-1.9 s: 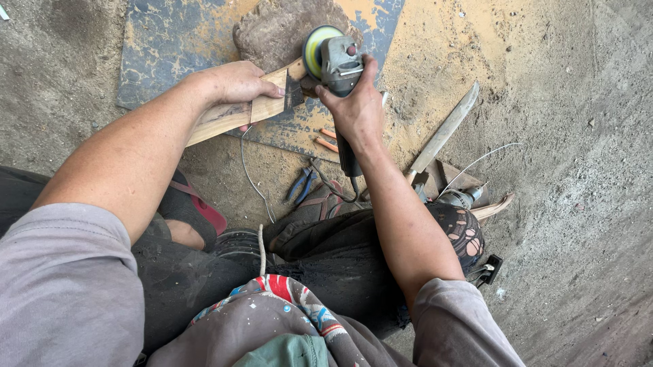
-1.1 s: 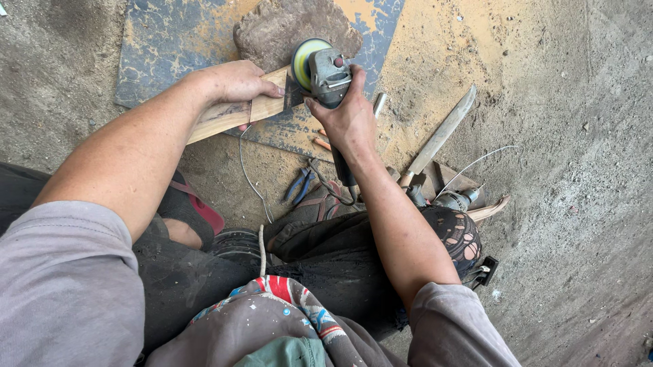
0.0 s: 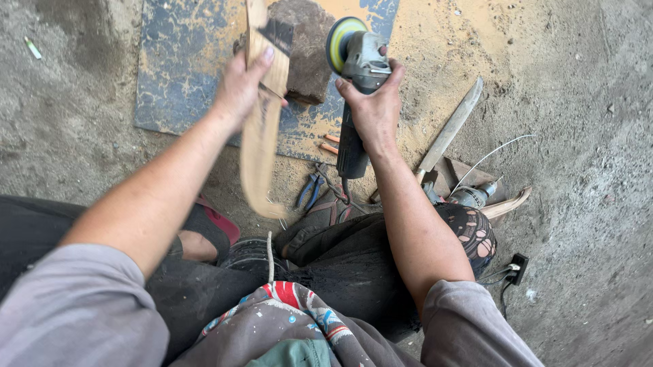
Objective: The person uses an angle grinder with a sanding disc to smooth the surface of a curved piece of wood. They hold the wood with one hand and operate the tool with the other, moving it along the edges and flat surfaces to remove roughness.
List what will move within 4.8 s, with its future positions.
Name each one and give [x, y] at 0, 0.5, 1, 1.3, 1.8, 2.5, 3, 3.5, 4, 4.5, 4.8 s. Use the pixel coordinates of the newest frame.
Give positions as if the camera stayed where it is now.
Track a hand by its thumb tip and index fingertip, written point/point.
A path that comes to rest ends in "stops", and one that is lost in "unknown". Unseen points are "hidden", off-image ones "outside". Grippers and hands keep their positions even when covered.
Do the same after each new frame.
curved wooden piece: [263, 122] [285, 155] [287, 155] [288, 155] [288, 156] stops
angle grinder with sanding disc: [363, 82] [334, 95] [335, 93] [324, 98] stops
left hand: [279, 42]/[281, 51] [286, 76]/[291, 91] [286, 80]/[288, 94] [287, 81]/[288, 94] [287, 81]/[289, 95] [287, 81]/[289, 94] [282, 80]/[290, 92] [284, 79]/[289, 92] [284, 81]/[289, 95] stops
right hand: [333, 74]/[387, 48] [306, 101]/[358, 58] [306, 101]/[357, 55] [301, 108]/[348, 61] [299, 105]/[347, 58] [299, 107]/[344, 57] [300, 105]/[349, 58] [302, 106]/[348, 58] [302, 106]/[346, 57] [305, 107]/[353, 64] [304, 109]/[350, 71]

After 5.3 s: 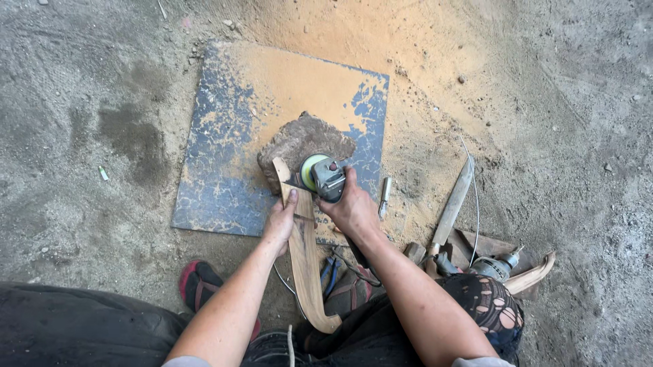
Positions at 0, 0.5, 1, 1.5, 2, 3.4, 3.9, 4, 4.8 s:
curved wooden piece: [302, 250] [302, 246] [302, 244] [302, 244] [301, 243] [251, 218] [247, 209] [246, 210] [244, 215]
angle grinder with sanding disc: [331, 188] [326, 182] [325, 182] [333, 182] [329, 184] [327, 180] [326, 171] [329, 167] [324, 182]
left hand: [295, 185]/[303, 192] [298, 181]/[302, 189] [298, 180]/[302, 192] [298, 178]/[303, 185] [298, 178]/[301, 186] [298, 171]/[289, 189] [302, 173]/[287, 181] [300, 172]/[287, 181] [296, 181]/[282, 197]
right hand: [320, 202]/[349, 168] [315, 197]/[342, 158] [315, 198]/[341, 155] [317, 196]/[350, 157] [316, 199]/[346, 159] [314, 196]/[343, 157] [313, 187]/[345, 149] [313, 183]/[348, 147] [313, 200]/[342, 161]

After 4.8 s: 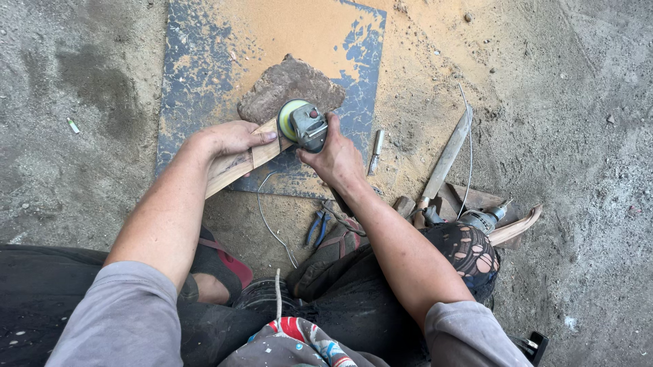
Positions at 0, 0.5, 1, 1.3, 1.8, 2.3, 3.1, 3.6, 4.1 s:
angle grinder with sanding disc: [311, 136] [315, 139] [315, 145] [313, 136] [319, 127] [314, 131] [320, 149] [316, 154] [328, 145]
left hand: [281, 135]/[268, 151] [283, 134]/[277, 147] [286, 133]/[275, 151] [287, 138]/[271, 147] [289, 136]/[273, 149] [289, 135]/[274, 150] [283, 131]/[273, 153] [282, 131]/[268, 151] [281, 136]/[272, 121]
right hand: [301, 154]/[331, 112] [304, 155]/[335, 116] [304, 162]/[335, 120] [302, 154]/[332, 112] [303, 143]/[343, 103] [300, 149]/[334, 109] [304, 164]/[339, 126] [302, 170]/[335, 130] [308, 157]/[347, 124]

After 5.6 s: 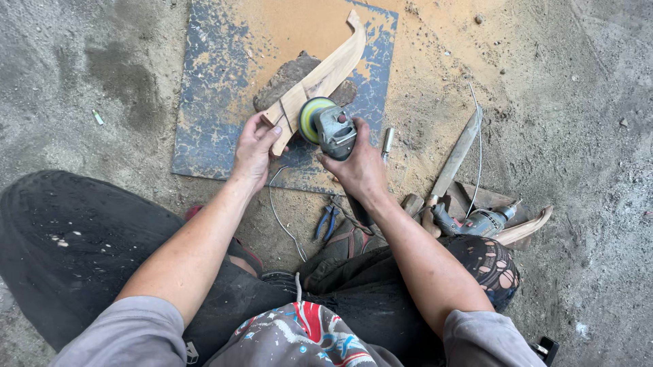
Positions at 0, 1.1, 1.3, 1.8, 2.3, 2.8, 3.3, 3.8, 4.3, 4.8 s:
curved wooden piece: [322, 80] [329, 80] [329, 81] [333, 77] [335, 74] [336, 72] [330, 80] [328, 80] [307, 66] [267, 74]
angle grinder with sanding disc: [338, 142] [339, 146] [339, 141] [343, 132] [341, 126] [337, 122] [334, 139] [336, 143] [362, 125] [389, 122]
left hand: [284, 120]/[274, 102] [291, 125]/[277, 101] [291, 128]/[276, 104] [295, 131]/[278, 104] [294, 131]/[277, 105] [294, 130]/[278, 104] [290, 126]/[276, 102] [287, 127]/[275, 104] [263, 120]/[252, 104] [273, 187]/[268, 188]
right hand: [320, 158]/[359, 116] [322, 162]/[361, 119] [322, 158]/[361, 118] [322, 148]/[365, 110] [320, 142]/[364, 104] [317, 138]/[360, 99] [316, 156]/[357, 114] [318, 162]/[359, 121] [339, 137]/[385, 104] [362, 127]/[410, 100]

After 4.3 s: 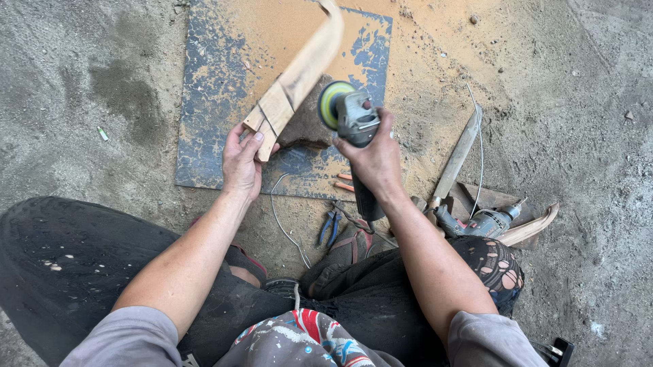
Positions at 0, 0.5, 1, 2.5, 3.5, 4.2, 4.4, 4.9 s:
curved wooden piece: [302, 74] [263, 84] [264, 89] [300, 209] stops
angle grinder with sanding disc: [359, 129] [386, 126] [399, 120] [334, 143] [341, 148] [334, 147] [332, 146] [349, 145]
left hand: [261, 129]/[250, 114] [273, 195]/[269, 196] [265, 96]/[286, 75] [320, 181]/[291, 170] stops
right hand: [337, 143]/[381, 108] [359, 131]/[406, 103] [372, 124]/[421, 101] [321, 158]/[354, 115] [327, 161]/[361, 121] [322, 162]/[352, 119] [322, 162]/[350, 118] [332, 160]/[368, 122]

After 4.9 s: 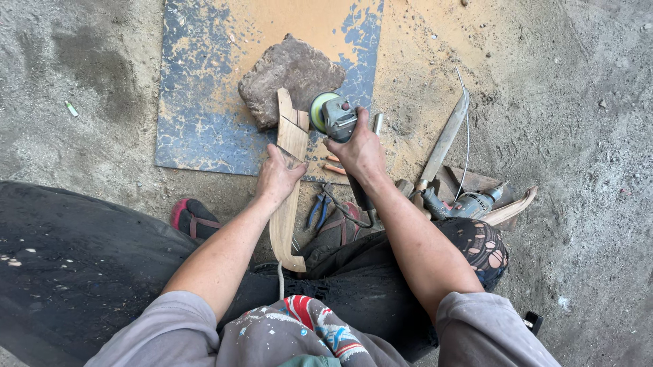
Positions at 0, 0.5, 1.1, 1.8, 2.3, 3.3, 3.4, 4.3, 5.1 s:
curved wooden piece: [288, 192] [287, 192] [287, 191] [267, 189] [258, 185] [255, 186] [256, 186] [217, 108] [236, 51]
angle grinder with sanding disc: [341, 126] [334, 130] [329, 129] [321, 115] [316, 101] [314, 87] [319, 81] [382, 123] [404, 113]
left hand: [310, 161]/[279, 148] [309, 163]/[278, 149] [310, 162]/[279, 147] [296, 165]/[267, 136] [292, 165]/[264, 129] [289, 164]/[266, 130] [289, 164]/[266, 130] [183, 34]/[234, 34] [227, 70]/[212, 36]
right hand: [323, 141]/[360, 102] [321, 143]/[356, 104] [316, 144]/[348, 101] [311, 133]/[339, 88] [303, 117]/[334, 68] [303, 105]/[331, 59] [299, 101]/[334, 57] [389, 80]/[379, 89] [419, 82]/[424, 84]

